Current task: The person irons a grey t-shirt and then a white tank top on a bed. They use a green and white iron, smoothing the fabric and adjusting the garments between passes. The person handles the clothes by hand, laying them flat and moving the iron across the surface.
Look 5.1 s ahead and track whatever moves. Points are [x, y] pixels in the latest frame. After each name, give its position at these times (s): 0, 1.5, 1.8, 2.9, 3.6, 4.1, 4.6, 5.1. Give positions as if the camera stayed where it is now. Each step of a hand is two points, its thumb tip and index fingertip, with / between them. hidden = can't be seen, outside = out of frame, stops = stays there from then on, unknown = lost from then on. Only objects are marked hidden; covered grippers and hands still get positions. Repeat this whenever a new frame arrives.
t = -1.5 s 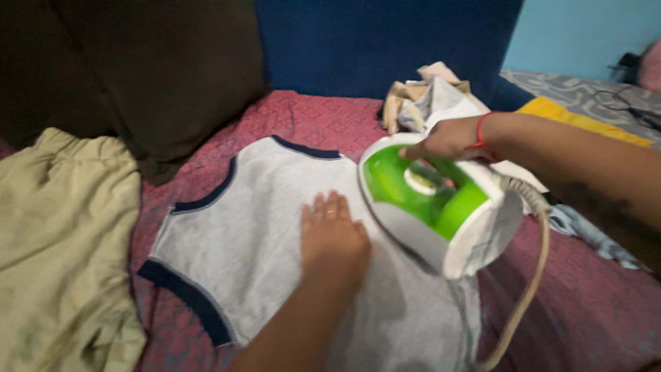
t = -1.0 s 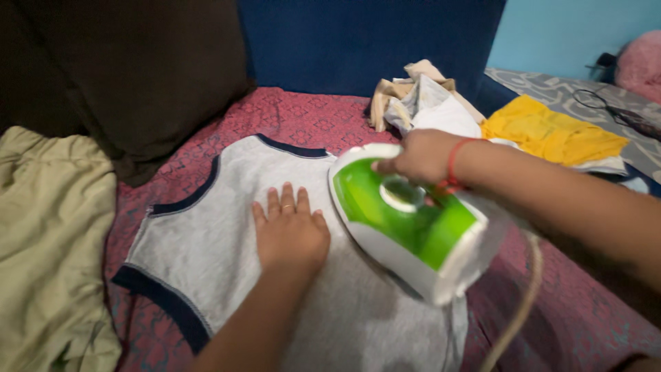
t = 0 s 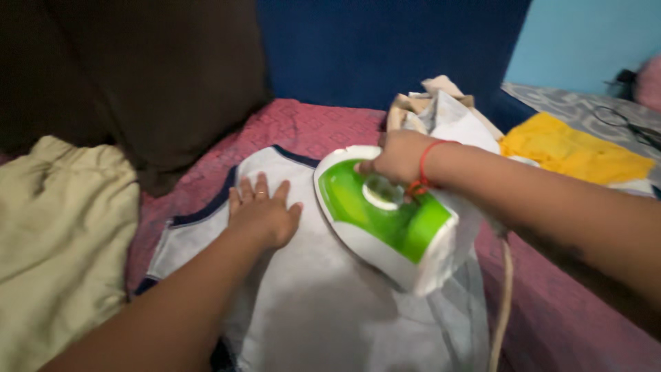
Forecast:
green and white iron: [393, 215] [362, 221] [340, 194] [315, 183] [326, 214] [344, 207] [383, 208] [421, 230]
left hand: [299, 205]/[284, 181] [248, 172]/[222, 169] [241, 167]/[235, 178] [225, 179]/[216, 198] [227, 190]/[209, 178] [235, 188]/[229, 170] [291, 203]/[285, 178] [300, 201]/[291, 180]
right hand: [354, 169]/[385, 168] [322, 178]/[362, 186] [295, 149]/[338, 147] [271, 139]/[317, 152] [288, 167]/[332, 172] [302, 163]/[330, 143] [348, 167]/[372, 161] [382, 182]/[418, 184]

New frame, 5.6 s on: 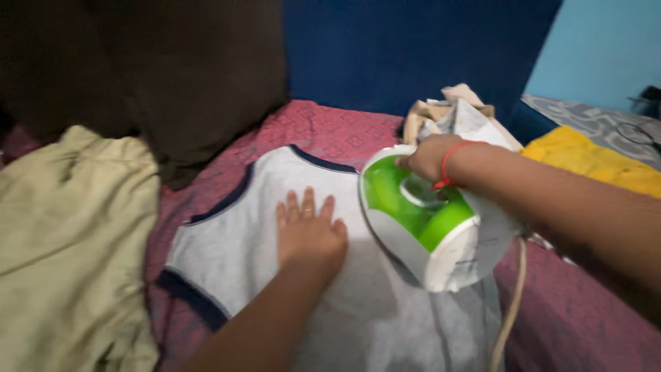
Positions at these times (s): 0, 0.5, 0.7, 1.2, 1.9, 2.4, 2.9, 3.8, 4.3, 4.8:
green and white iron: [434, 214] [478, 266] [470, 256] [474, 241] [495, 235] [526, 283] [512, 250] [557, 277] [574, 252] [538, 254]
left hand: [339, 222]/[327, 196] [342, 221]/[332, 198] [357, 220]/[336, 191] [363, 222]/[342, 192] [389, 246]/[367, 210] [387, 243]/[364, 209] [386, 243]/[364, 210] [397, 258]/[378, 223] [362, 291]/[352, 242] [287, 365]/outside
right hand: [397, 166]/[421, 164] [441, 203]/[480, 213] [432, 194]/[469, 204] [437, 189]/[467, 203] [457, 183]/[488, 190] [488, 213]/[528, 239] [477, 198]/[497, 198] [519, 220]/[545, 222] [552, 206]/[584, 206] [421, 228]/[411, 200]

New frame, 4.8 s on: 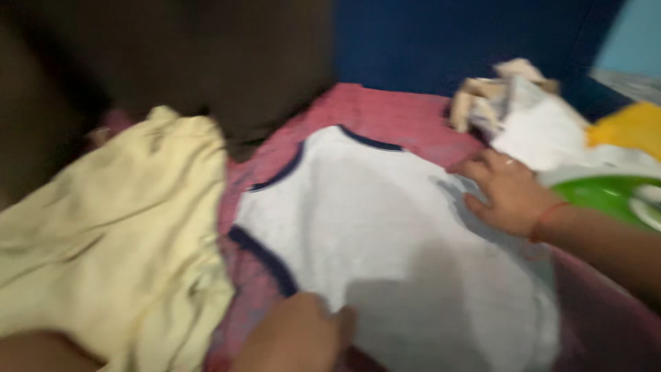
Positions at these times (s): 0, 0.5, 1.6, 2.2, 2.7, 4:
grey sleeveless t-shirt with navy trim: [393, 243] [381, 241] [63, 251] [100, 232] [184, 157] [184, 157]
white tank top: [542, 134] [542, 134] [542, 134] [542, 134] [542, 134] [570, 137]
left hand: [346, 315]/[318, 332] [333, 285]/[276, 221] [84, 304]/[35, 260] [223, 234]/[176, 191] [528, 187]/[494, 157] [599, 164]/[582, 140]
right hand: [471, 201]/[461, 173] [427, 150]/[435, 157] [34, 256]/[32, 200] [212, 197]/[201, 177] [572, 148]/[591, 139] [652, 115]/[658, 121]

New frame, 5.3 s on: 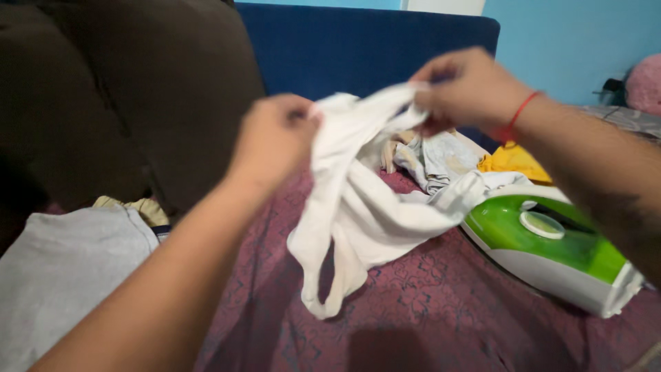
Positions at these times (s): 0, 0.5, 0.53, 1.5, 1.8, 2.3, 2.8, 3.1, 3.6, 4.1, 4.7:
white tank top: [356, 202] [359, 215] [354, 209] [332, 216] [317, 205] [178, 198] [235, 202] [265, 220] [306, 191] [350, 293] [358, 312]
left hand: [320, 114]/[312, 106] [314, 92]/[331, 96] [304, 84]/[322, 88] [296, 137]/[291, 131] [251, 60]/[255, 61] [145, 8]/[151, 15] [236, 23]/[238, 40] [241, 79]/[246, 89] [277, 23]/[290, 35] [362, 185]/[367, 184] [372, 198]/[357, 202]
right hand: [417, 96]/[408, 93] [350, 71]/[334, 53] [349, 99]/[334, 72] [327, 94]/[321, 121] [324, 145]/[323, 126] [389, 196]/[372, 189] [287, 242]/[305, 237] [345, 256]/[308, 245] [491, 145]/[463, 138] [464, 303]/[461, 300] [496, 312]/[481, 307]

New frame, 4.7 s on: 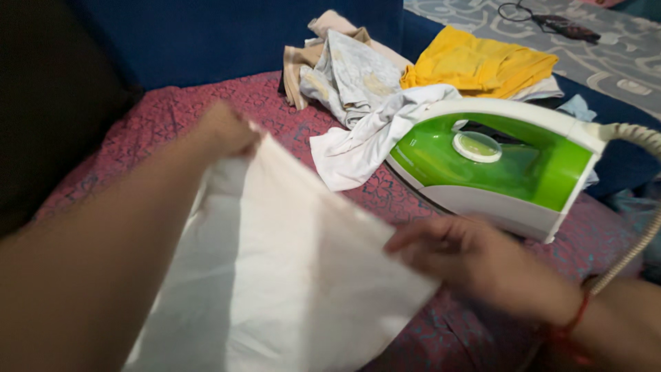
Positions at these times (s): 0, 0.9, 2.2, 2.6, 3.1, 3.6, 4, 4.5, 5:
white tank top: [279, 274] [223, 249] [248, 305] [245, 303] [252, 298] [253, 273] [254, 276] [251, 278] [246, 265]
left hand: [263, 139]/[245, 149] [254, 370]/[224, 333] [61, 242]/[60, 258] outside [111, 206]/[91, 203] [33, 168]/outside [87, 265]/[69, 260] [37, 262]/[5, 250] [163, 128]/[169, 135]
right hand: [407, 259]/[392, 254] [326, 320]/[298, 301] [205, 249]/[189, 223] [142, 171]/[158, 179] [147, 187]/[142, 187] [187, 108]/[177, 86] [260, 171]/[267, 149] [304, 163]/[296, 144] [299, 186]/[304, 168]

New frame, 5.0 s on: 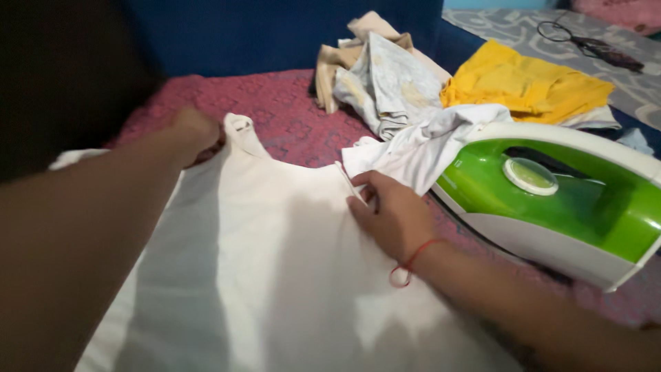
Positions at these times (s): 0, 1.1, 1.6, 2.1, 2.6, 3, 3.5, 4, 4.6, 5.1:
green and white iron: [547, 198] [547, 198] [547, 198] [547, 198] [547, 198] [547, 198] [547, 198] [591, 246] outside [278, 271]
white tank top: [279, 274] [272, 271] [293, 273] [270, 272] [271, 265] [251, 314] [245, 332] stops
left hand: [211, 125]/[215, 133] [243, 109]/[241, 109] [256, 124]/[267, 104] [147, 154]/[128, 147] [185, 183]/[156, 144] outside/[163, 322] outside/[194, 330] outside/[268, 311] [274, 318]/[246, 273] [262, 328]/[239, 283]
right hand: [351, 201]/[355, 183] [362, 193]/[369, 175] [362, 185]/[362, 179] [374, 230]/[380, 199] [404, 239]/[419, 236] [435, 244]/[448, 237] [472, 162]/[482, 135] [560, 180]/[564, 157] [440, 240]/[441, 214] [287, 158]/[291, 129]

